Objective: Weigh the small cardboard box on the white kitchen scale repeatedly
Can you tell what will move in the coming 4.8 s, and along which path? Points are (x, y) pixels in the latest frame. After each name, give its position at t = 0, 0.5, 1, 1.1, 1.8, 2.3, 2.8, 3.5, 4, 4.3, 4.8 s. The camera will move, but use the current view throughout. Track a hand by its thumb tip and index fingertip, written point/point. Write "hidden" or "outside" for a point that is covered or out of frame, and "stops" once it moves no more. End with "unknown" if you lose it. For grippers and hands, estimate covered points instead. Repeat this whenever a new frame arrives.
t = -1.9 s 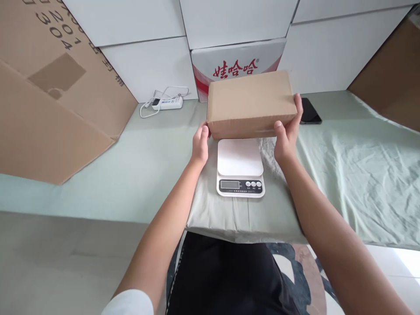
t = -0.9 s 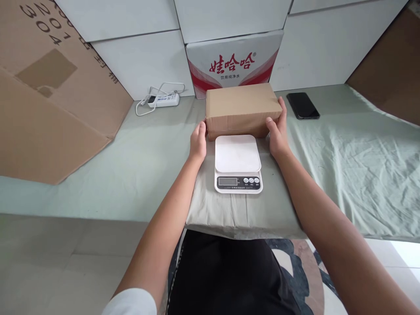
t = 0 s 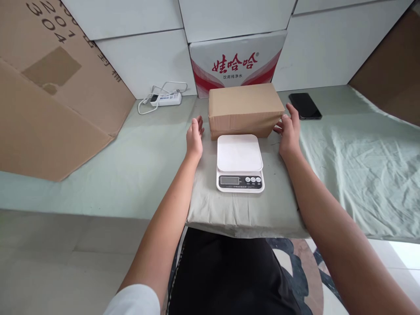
small brown cardboard box: (245, 110) (245, 110) (247, 106) (251, 100) (254, 129) (247, 132) (247, 131) (254, 123) (250, 95) (246, 105) (243, 110)
left hand: (191, 116)/(203, 114) (195, 117)/(205, 115) (208, 119)/(215, 115) (212, 122)/(217, 113) (199, 156)/(208, 138) (196, 156)/(206, 142) (195, 155)/(202, 138) (189, 148)/(207, 135) (203, 115)/(214, 110) (202, 116)/(214, 113) (202, 117)/(213, 120)
right hand: (282, 116)/(283, 104) (279, 118)/(277, 107) (270, 123)/(281, 95) (274, 124)/(293, 89) (278, 163)/(306, 116) (274, 163)/(295, 120) (276, 163)/(298, 119) (291, 155)/(309, 108) (275, 117)/(279, 87) (270, 118)/(281, 93) (267, 122)/(276, 98)

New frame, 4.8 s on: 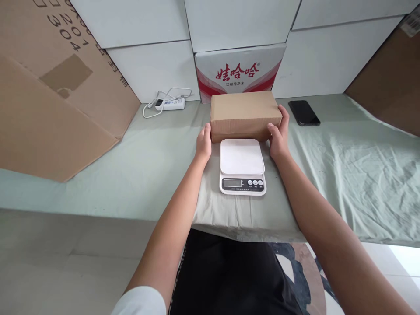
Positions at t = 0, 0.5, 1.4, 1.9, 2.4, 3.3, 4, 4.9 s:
small brown cardboard box: (245, 116) (245, 116) (245, 116) (245, 116) (245, 116) (249, 109) (256, 138) (255, 138)
left hand: (206, 121)/(216, 124) (203, 122)/(209, 119) unknown
right hand: (269, 127)/(277, 104) (283, 119)/(288, 105) (281, 118)/(279, 108) (281, 116)/(273, 110) (275, 120)/(269, 113) (271, 125)/(274, 101) (276, 167)/(305, 126) (278, 167)/(303, 127)

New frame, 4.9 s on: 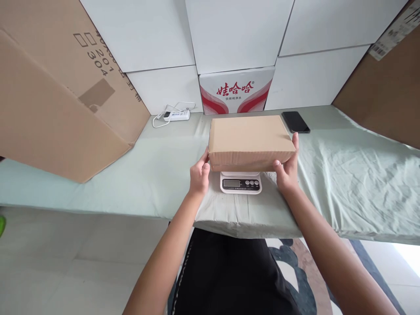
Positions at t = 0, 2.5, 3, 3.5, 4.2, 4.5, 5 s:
small brown cardboard box: (251, 144) (242, 124) (242, 124) (244, 119) (252, 140) stops
left hand: (207, 160)/(213, 147) (212, 130)/(218, 129) unknown
right hand: (270, 168)/(291, 134) (260, 132)/(269, 113) (262, 133)/(267, 116) (262, 132)/(268, 111) (271, 162)/(287, 131) (269, 160)/(284, 132) (270, 162)/(284, 132)

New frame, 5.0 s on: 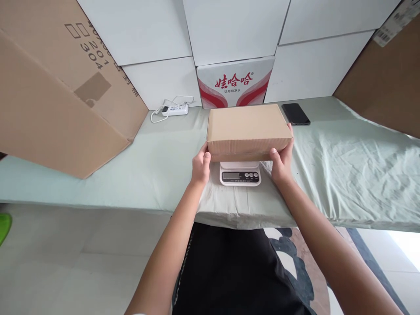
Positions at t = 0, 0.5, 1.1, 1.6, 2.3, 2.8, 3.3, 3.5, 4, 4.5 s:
small brown cardboard box: (249, 133) (248, 133) (248, 134) (251, 98) (242, 117) stops
left hand: (208, 150)/(214, 139) (207, 152)/(213, 139) (206, 153)/(213, 139) (205, 120)/(214, 112) (208, 124)/(216, 124) (209, 124)/(215, 124) (196, 120)/(201, 118) (184, 118)/(192, 117) stops
right hand: (269, 153)/(283, 123) (269, 156)/(286, 122) (278, 153)/(288, 122) (276, 113)/(286, 84) (261, 124)/(268, 106) (260, 125)/(268, 107) (270, 123)/(281, 105) (277, 120)/(287, 108) (276, 120)/(282, 110) (278, 118)/(279, 111)

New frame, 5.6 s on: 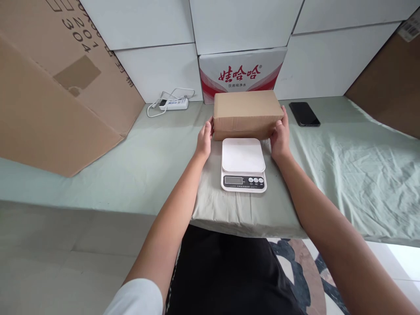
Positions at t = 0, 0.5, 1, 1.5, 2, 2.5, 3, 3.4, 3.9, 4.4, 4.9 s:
small brown cardboard box: (247, 115) (260, 120) (257, 134) (256, 134) (256, 135) (256, 135) (257, 135) (265, 119) (247, 110) (246, 116) (246, 116)
left hand: (207, 118)/(218, 116) (200, 147)/(215, 129) (200, 156)/(213, 138) (201, 157)/(212, 140) (164, 146)/(179, 131) (168, 145)/(183, 131) (195, 148)/(215, 140) (197, 136)/(218, 129) (204, 113)/(220, 114) unknown
right hand: (276, 122)/(274, 107) (293, 158)/(315, 115) (289, 160)/(302, 130) (286, 161)/(299, 131) (354, 142)/(330, 137) (349, 141)/(318, 142) (302, 152)/(296, 131) (303, 144)/(300, 123) (265, 124)/(273, 107) (268, 125)/(275, 112) (267, 125)/(269, 120)

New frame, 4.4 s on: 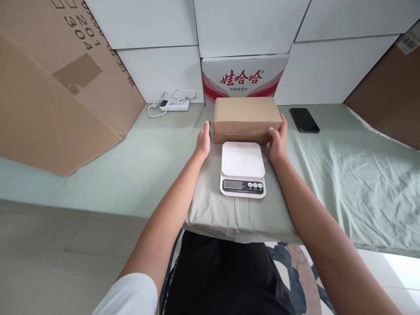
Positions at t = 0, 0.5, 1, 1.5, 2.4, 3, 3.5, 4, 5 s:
small brown cardboard box: (247, 120) (247, 120) (249, 116) (256, 137) (253, 141) (253, 141) (253, 141) (253, 141) (254, 129)
right hand: (269, 130)/(275, 117) (268, 130)/(270, 124) (264, 132)/(274, 114) (276, 167)/(304, 129) (279, 166)/(298, 135) (329, 155)/(340, 134) (327, 155)/(333, 133) (325, 153)/(321, 130) (309, 144)/(292, 126)

